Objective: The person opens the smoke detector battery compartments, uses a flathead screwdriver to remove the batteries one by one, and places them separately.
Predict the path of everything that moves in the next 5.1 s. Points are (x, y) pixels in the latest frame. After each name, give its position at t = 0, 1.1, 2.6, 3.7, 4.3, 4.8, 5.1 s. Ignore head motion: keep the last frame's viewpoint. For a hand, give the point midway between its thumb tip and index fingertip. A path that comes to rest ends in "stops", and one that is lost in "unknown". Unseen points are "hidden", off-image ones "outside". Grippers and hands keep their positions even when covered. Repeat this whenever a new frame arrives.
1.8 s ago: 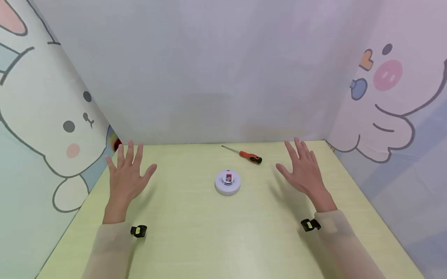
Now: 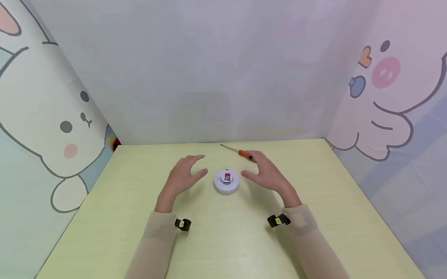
round white smoke detector: (226, 181) (226, 181) (228, 181) (228, 180) (228, 176) (228, 172) (228, 170)
left hand: (204, 164) (215, 177) (220, 182) (220, 181) (220, 178) (219, 174) (219, 172)
right hand: (243, 163) (237, 175) (236, 182) (235, 181) (235, 177) (236, 173) (236, 171)

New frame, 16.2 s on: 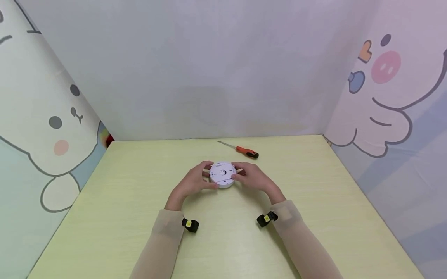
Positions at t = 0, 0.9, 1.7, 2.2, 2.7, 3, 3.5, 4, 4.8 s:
white battery cover plate: (223, 172) (223, 173) (222, 172) (222, 173) (222, 173) (222, 173) (222, 173) (226, 169) (256, 156)
right hand: (231, 171) (231, 171) (228, 170) (222, 174) (221, 174) (221, 174) (221, 174) (228, 171) (260, 158)

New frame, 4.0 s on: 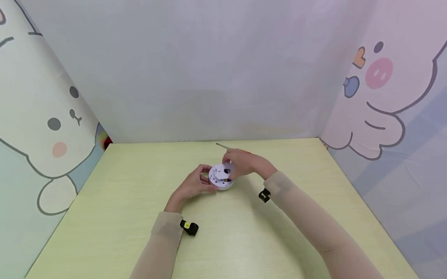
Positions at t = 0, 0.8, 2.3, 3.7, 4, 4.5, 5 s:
white battery cover plate: (225, 171) (254, 158) (274, 162) (279, 164) stops
orange and black screwdriver: (225, 146) (225, 146) (225, 146) (225, 146) (236, 154) (236, 153) (239, 151)
right hand: (226, 173) (259, 160) (278, 165) (244, 153) (242, 153) (242, 155) (247, 154)

